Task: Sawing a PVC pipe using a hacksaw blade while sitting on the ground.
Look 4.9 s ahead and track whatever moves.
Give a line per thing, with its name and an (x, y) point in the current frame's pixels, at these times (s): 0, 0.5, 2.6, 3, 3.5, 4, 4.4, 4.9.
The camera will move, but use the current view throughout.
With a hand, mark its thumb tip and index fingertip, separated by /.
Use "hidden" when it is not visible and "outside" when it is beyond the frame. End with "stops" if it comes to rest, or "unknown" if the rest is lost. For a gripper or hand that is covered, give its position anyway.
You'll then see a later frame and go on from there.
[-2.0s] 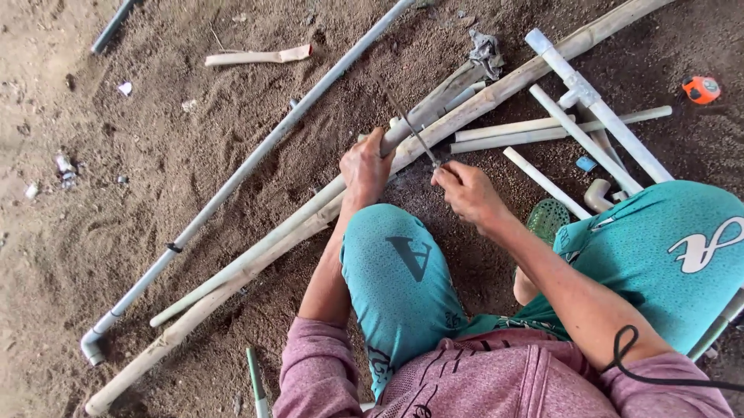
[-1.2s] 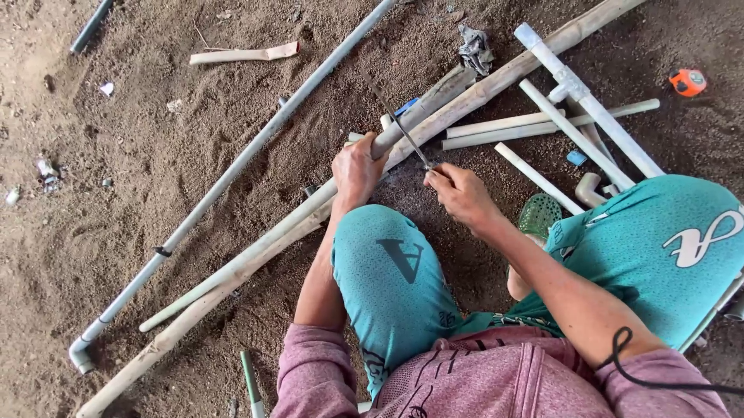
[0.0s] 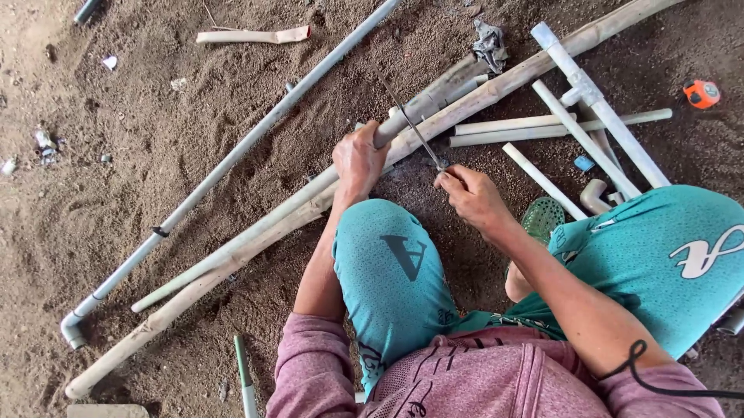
small metal hacksaw: (418, 135) (423, 147) (430, 147) hidden hidden hidden hidden hidden
long dirty grey PVC pipe: (310, 189) (305, 186) hidden hidden (350, 147) (358, 139) stops
short off-white pipe offcut: hidden hidden hidden (399, 285) (399, 285) (397, 276) (396, 275) (298, 262)
right hand: (445, 175)/(435, 185) (447, 183)/(439, 191) (435, 149)/(432, 127) (452, 158)/(455, 162) (441, 170)/(452, 178) (450, 170)/(459, 177) (452, 165)/(459, 172) (462, 164)/(467, 170)

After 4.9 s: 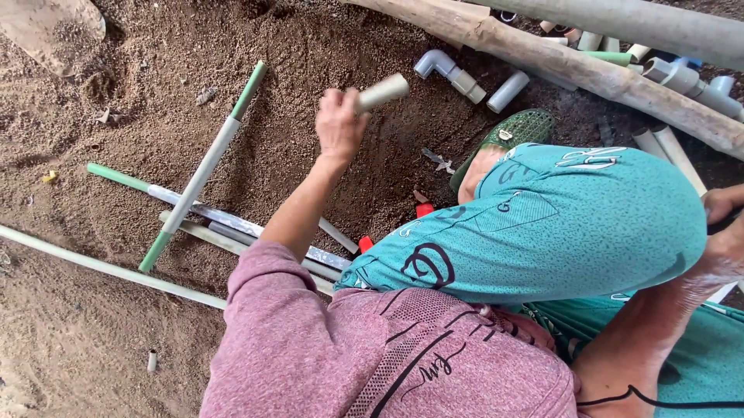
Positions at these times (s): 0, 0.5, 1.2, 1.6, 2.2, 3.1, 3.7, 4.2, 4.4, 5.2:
long dirty grey PVC pipe: (628, 21) (620, 24) (636, 50) (647, 40) outside outside outside outside outside (545, 12)
short off-white pipe offcut: (379, 93) (265, 57) stops
grey elbow fitting with white adapter: (451, 72) (460, 80) (454, 90) (454, 90) hidden hidden hidden hidden hidden hidden
left hand: (364, 105)/(355, 100) (433, 71)/(437, 60) (409, 101)/(400, 90) (467, 51)/(471, 53) outside outside outside outside outside outside/(738, 44)
right hand: (691, 189)/(711, 211) outside/(724, 217) outside outside outside outside/(739, 164) outside outside/(732, 151) outside outside

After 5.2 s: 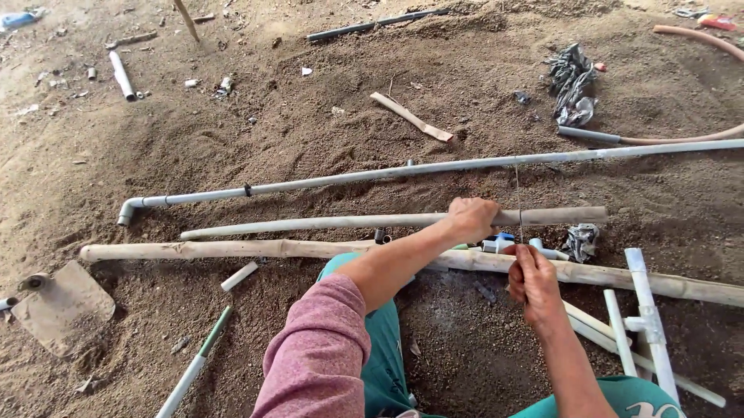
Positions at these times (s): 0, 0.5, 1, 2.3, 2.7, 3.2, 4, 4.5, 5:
small metal hacksaw: (520, 215) (517, 213) (512, 213) (505, 205) (506, 203) (513, 208) (509, 212) (503, 213) (494, 203)
long dirty grey PVC pipe: (398, 219) (390, 219) (384, 210) (375, 198) (377, 202) (379, 216) (378, 213) (368, 216) (366, 201)
left hand: (497, 230)/(489, 221) (489, 230)/(485, 223) (484, 213)/(480, 210) (477, 202)/(473, 192) (479, 204)/(478, 197) (482, 224)/(481, 213) (473, 216)/(473, 210) (470, 223)/(466, 217) (463, 206)/(460, 202)
right hand: (521, 244)/(507, 251) (519, 246)/(505, 252) (517, 250)/(503, 257) (509, 247)/(496, 252) (511, 248)/(497, 253) (514, 244)/(499, 248) (508, 247)/(494, 250) (503, 247)/(489, 251) (496, 249)/(482, 254)

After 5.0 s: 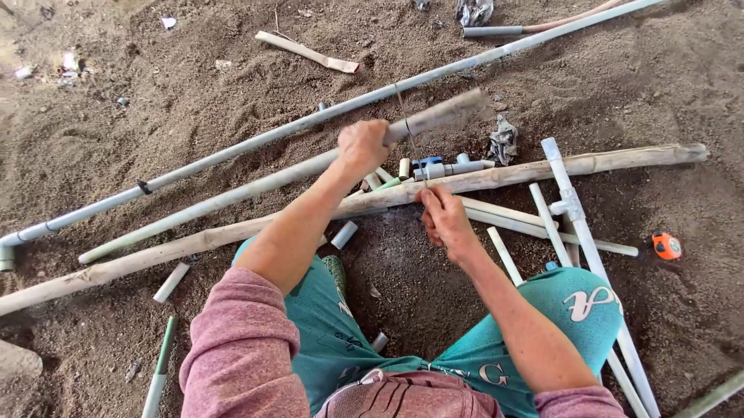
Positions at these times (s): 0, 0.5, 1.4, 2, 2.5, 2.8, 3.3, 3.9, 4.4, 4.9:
small metal hacksaw: (412, 142) (413, 138) (417, 137) (424, 145) (432, 152) (439, 179) (430, 185) (430, 180) (441, 181) (435, 186)
long dirty grey PVC pipe: (288, 175) (294, 168) (296, 159) (293, 161) (306, 177) (335, 179) (328, 188) (328, 202) (338, 208) (332, 213)
left hand: (388, 152)/(385, 148) (392, 143)/(386, 134) (392, 132)/(386, 119) (399, 133)/(393, 121) (410, 158)/(413, 153) (416, 172)/(413, 161) (407, 183)/(405, 172) (410, 199)/(412, 189) (421, 207)/(421, 196) (419, 210)/(419, 201)
right hand: (425, 188)/(415, 197) (430, 185)/(420, 194) (433, 185)/(423, 191) (438, 188)/(427, 196) (442, 191)/(431, 201) (446, 216)/(438, 225) (442, 228)/(436, 239) (438, 221)/(429, 231) (441, 210)/(431, 220) (439, 214)/(428, 224)

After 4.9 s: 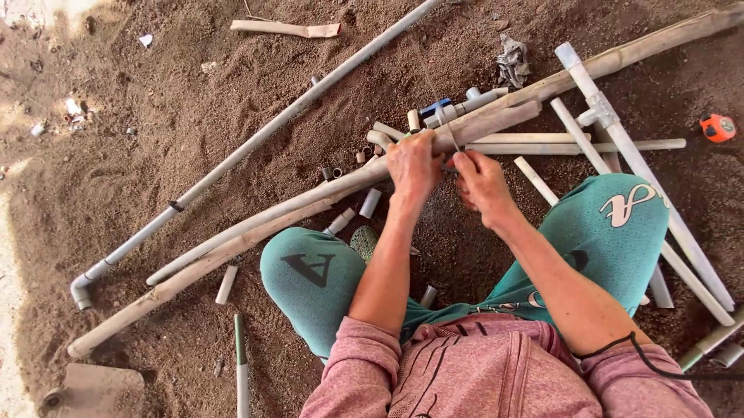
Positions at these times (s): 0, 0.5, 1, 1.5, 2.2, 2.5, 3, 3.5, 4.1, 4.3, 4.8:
small metal hacksaw: (446, 125) (445, 127) (456, 135) (456, 144) (437, 149) (435, 143) (433, 152) (431, 131) (442, 149) (445, 152) (442, 145)
long dirty grey PVC pipe: (345, 182) (344, 186) (350, 189) (346, 187) (327, 183) (331, 186) (329, 187) (334, 186) (340, 179) stops
left hand: (435, 153)/(433, 143) (436, 160)/(433, 148) (440, 167)/(439, 154) (437, 162)/(434, 147) (417, 155)/(412, 140) (421, 158)/(416, 145) (416, 159)/(410, 148) (420, 161)/(415, 148) (422, 153)/(416, 141) (425, 152)/(418, 143) (427, 144)/(418, 142)
right hand: (458, 156)/(448, 169) (457, 163)/(447, 176) (465, 176)/(453, 185) (464, 179)/(454, 189) (456, 194)/(446, 206) (452, 189)/(443, 199) (452, 200)/(444, 211) (450, 176)/(447, 193) (490, 167)/(440, 191) (493, 168)/(442, 191) (467, 177)/(444, 190)

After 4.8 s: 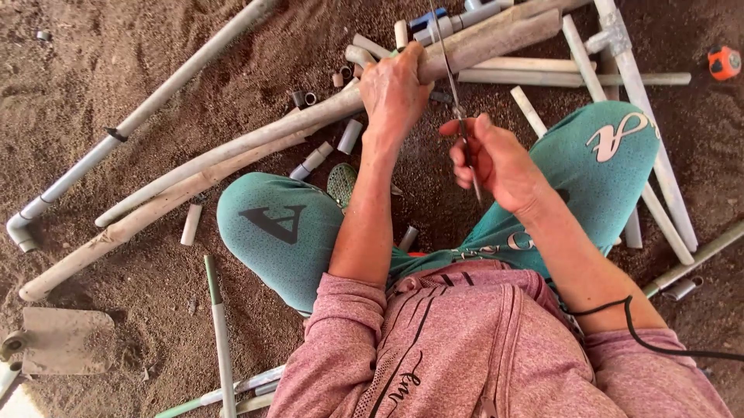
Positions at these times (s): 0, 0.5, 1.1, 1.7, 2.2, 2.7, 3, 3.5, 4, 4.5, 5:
small metal hacksaw: (450, 77) (460, 70) (457, 56) (437, 55) (419, 5) (416, 4) (406, 7) outside outside (399, 5) outside
long dirty grey PVC pipe: (325, 111) (319, 112) (318, 113) (299, 102) (306, 94) (294, 75) (271, 62) (298, 84) (285, 70) (280, 71) (286, 69)
left hand: (425, 70)/(415, 67) (432, 74)/(429, 65) (433, 79)/(430, 68) (412, 60)/(410, 45) (410, 50)/(400, 39) outside outside (398, 11)/(389, 8) (385, 2)/outside (376, 3)/(366, 6) outside
right hand: (478, 120)/(447, 134) (472, 119)/(461, 135) (467, 105)/(456, 120) (456, 116)/(446, 132) (452, 88)/(440, 105) (454, 86)/(444, 104) (450, 91)/(438, 107) (440, 70)/(426, 86) (438, 76)/(424, 87) (441, 88)/(429, 102) (441, 77)/(427, 91)

